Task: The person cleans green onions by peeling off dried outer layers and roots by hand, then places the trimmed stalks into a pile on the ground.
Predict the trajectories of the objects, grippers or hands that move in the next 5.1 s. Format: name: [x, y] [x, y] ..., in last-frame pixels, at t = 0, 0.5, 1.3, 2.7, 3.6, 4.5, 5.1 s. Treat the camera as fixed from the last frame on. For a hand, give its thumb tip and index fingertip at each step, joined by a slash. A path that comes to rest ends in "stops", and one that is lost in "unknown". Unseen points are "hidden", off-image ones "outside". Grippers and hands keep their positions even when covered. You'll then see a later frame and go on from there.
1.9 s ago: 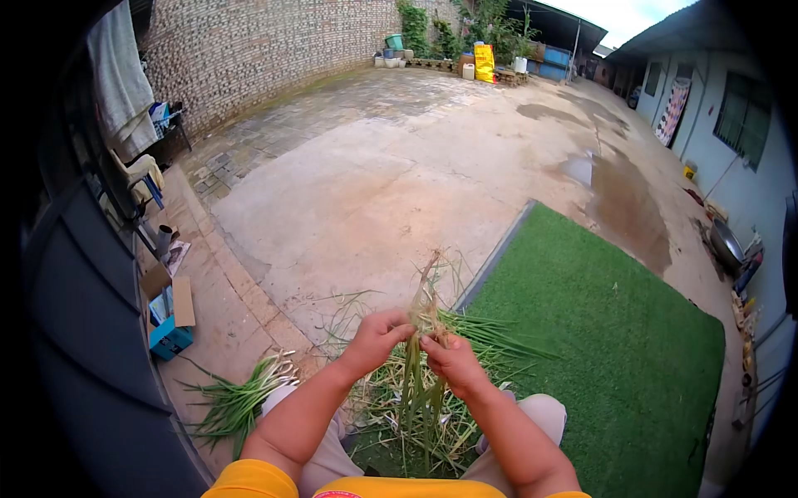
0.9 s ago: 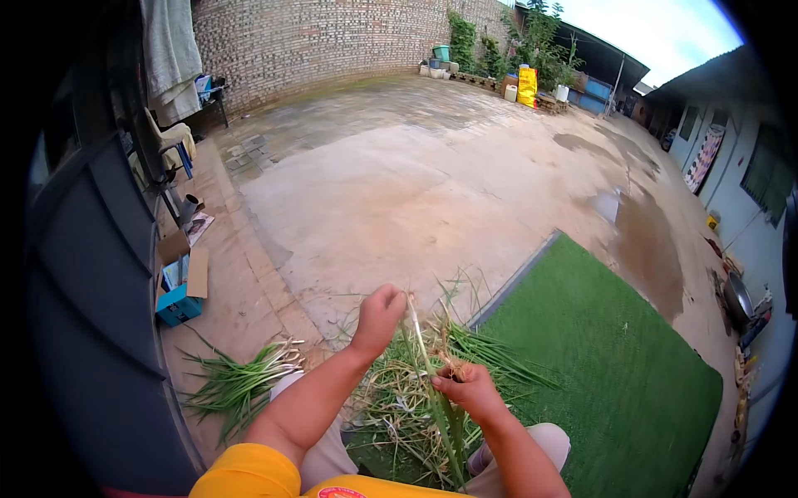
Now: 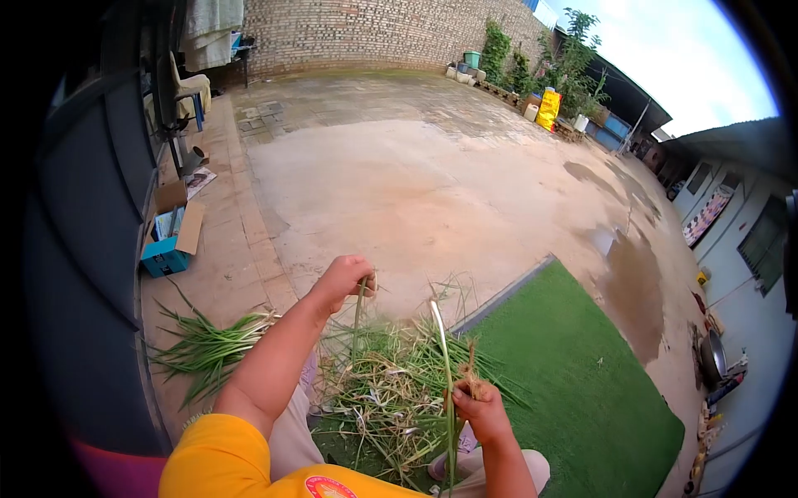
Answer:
small bunch of green onions: [454, 408] [434, 394] [452, 402] [452, 405] [452, 405] [424, 394] [435, 376]
left hand: [365, 260]/[367, 266] [432, 308]/[430, 320] [411, 296]/[405, 294] [339, 270]/[336, 280] [416, 339]/[405, 335] [430, 339]/[440, 348] [460, 377]/[463, 372]
right hand: [451, 394]/[449, 393] [438, 377]/[425, 383] [453, 377]/[440, 387] [445, 385]/[441, 389] [447, 391]/[441, 398] [420, 378]/[410, 380] [473, 344]/[460, 335]

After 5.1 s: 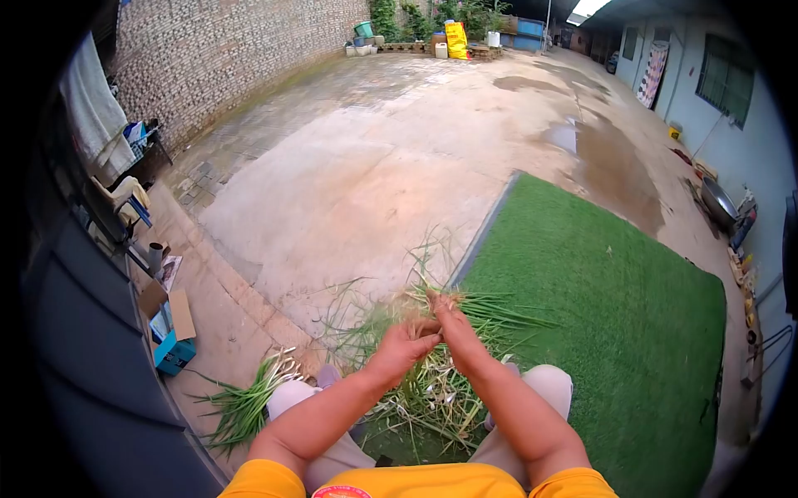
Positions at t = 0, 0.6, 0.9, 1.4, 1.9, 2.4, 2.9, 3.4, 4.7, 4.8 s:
small bunch of green onions: [420, 345] [410, 340] [409, 347] [395, 357] [388, 355] [356, 358] [346, 380] [173, 347] [250, 385] [247, 383]
left hand: [441, 336]/[445, 329] [427, 321]/[423, 317] [424, 322]/[422, 318] [403, 321]/[403, 322] [380, 294]/[387, 294] [345, 280]/[353, 282] [416, 323]/[415, 326] [203, 329]/[201, 327] [277, 383]/[278, 381] [277, 382]/[278, 381]
right hand: [442, 298]/[431, 293] [432, 304]/[435, 312] [433, 302]/[438, 308] [465, 297]/[473, 293] [394, 351]/[385, 336] [385, 367]/[382, 372] [397, 367]/[394, 362] [422, 386]/[419, 379] [409, 377]/[407, 377] [410, 377]/[408, 378]

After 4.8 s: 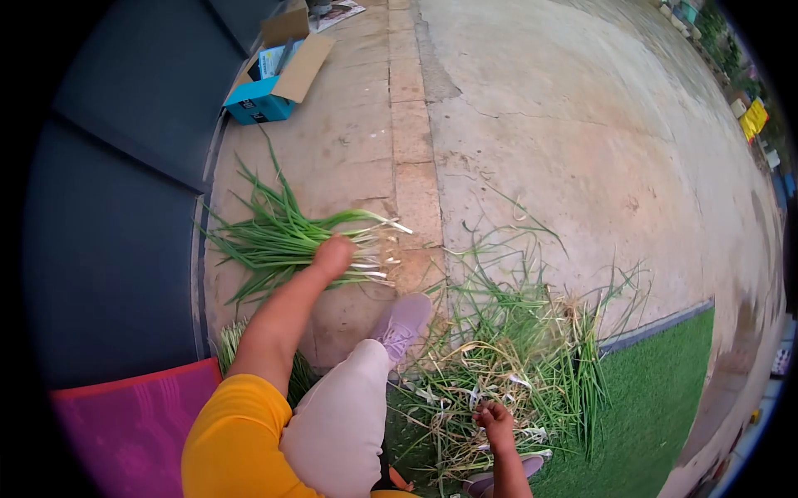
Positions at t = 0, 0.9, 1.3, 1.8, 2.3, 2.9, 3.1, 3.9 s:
bunch of green onions with roots: [583, 367] [583, 367] [583, 367] [586, 348] [610, 357] outside outside outside
left hand: [347, 256]/[351, 254] [350, 233]/[357, 223] [368, 308]/[377, 293] [359, 306]/[371, 295] [370, 295]/[380, 286] outside outside [686, 355]/[677, 394]
right hand: [484, 409]/[481, 403] [472, 407]/[471, 400] [577, 375]/[584, 369] [578, 342]/[599, 333] [601, 365]/[611, 360] outside outside outside

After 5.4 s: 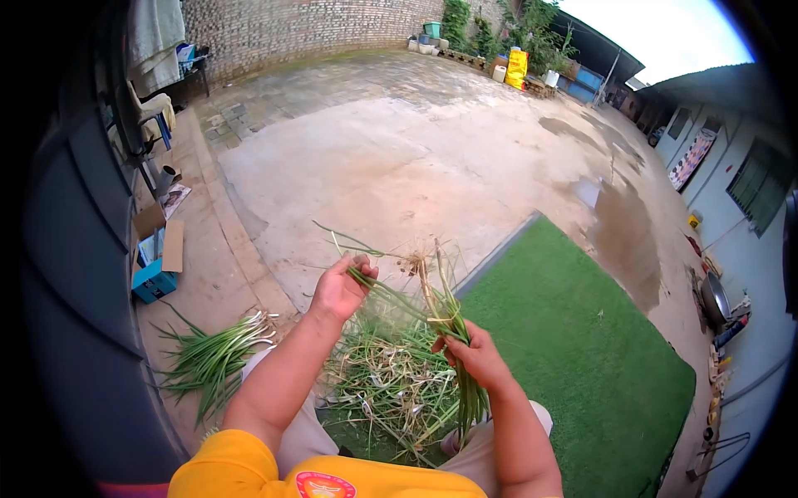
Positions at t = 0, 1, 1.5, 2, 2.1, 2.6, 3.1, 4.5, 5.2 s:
bunch of green onions with roots: [460, 336] [473, 334] [450, 334] [508, 340] [492, 343] [444, 336] [454, 337] stops
left hand: [343, 251]/[360, 255] [375, 284]/[379, 281] [419, 285]/[424, 271] [364, 242]/[372, 247] [377, 255]/[385, 262] [420, 283]/[421, 292] [436, 297]/[433, 307] [437, 309]/[427, 317] [383, 253]/[389, 253]
right hand: [445, 339]/[439, 331] [473, 314]/[460, 318] [453, 316]/[439, 328] [539, 294]/[524, 297] [499, 300]/[498, 301] [422, 326]/[430, 314] [442, 316]/[443, 312] [436, 330]/[441, 323] [445, 328]/[448, 322]

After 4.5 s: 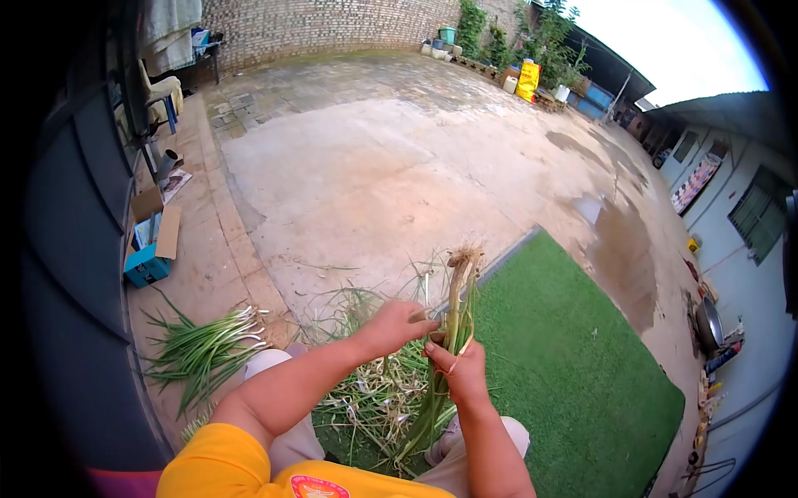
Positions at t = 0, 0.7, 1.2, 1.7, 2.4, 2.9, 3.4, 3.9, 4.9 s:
bunch of green onions with roots: [448, 352] [452, 355] [436, 356] [449, 369] [453, 371] [442, 368] [426, 365] [425, 367] [437, 369]
left hand: [431, 322]/[419, 330] [379, 260]/[385, 260] [424, 288]/[416, 301] [383, 247]/[376, 254] [366, 257]/[356, 263] [377, 319]/[364, 321] [368, 257]/[370, 272] [420, 310]/[406, 315] [415, 306]/[409, 311]
right hand: [428, 345]/[434, 337] [437, 343]/[441, 337] [420, 349]/[423, 344] [441, 350]/[439, 346] [437, 363]/[435, 355] [434, 340]/[427, 334] [412, 346]/[414, 346] [411, 348]/[415, 349] [422, 353]/[426, 355]

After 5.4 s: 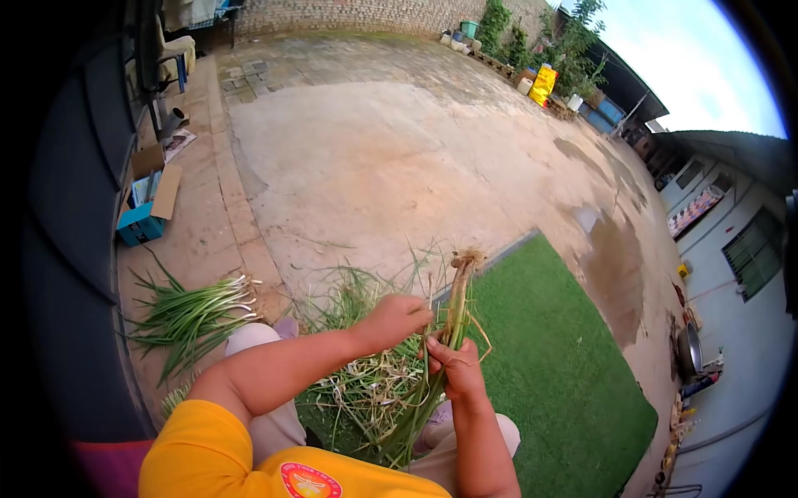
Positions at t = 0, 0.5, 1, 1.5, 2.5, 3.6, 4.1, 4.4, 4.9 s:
bunch of green onions with roots: [444, 356] [435, 364] [435, 364] [437, 361] [423, 357] [481, 354] [425, 348] [420, 342] [421, 357]
left hand: [432, 316]/[425, 326] [409, 283]/[404, 284] [415, 289]/[418, 291] [339, 200]/[351, 214] [349, 299]/[353, 291] [335, 204]/[343, 214] [409, 256]/[420, 266] [402, 279]/[394, 283] [361, 217]/[364, 228]
right hand: [429, 339]/[430, 340] [424, 344]/[424, 347] [423, 343]/[423, 344] [425, 336]/[424, 337] [421, 336]/[409, 336] [486, 323]/[480, 322] [407, 336]/[403, 332] [409, 332]/[412, 329] [412, 353]/[417, 349]

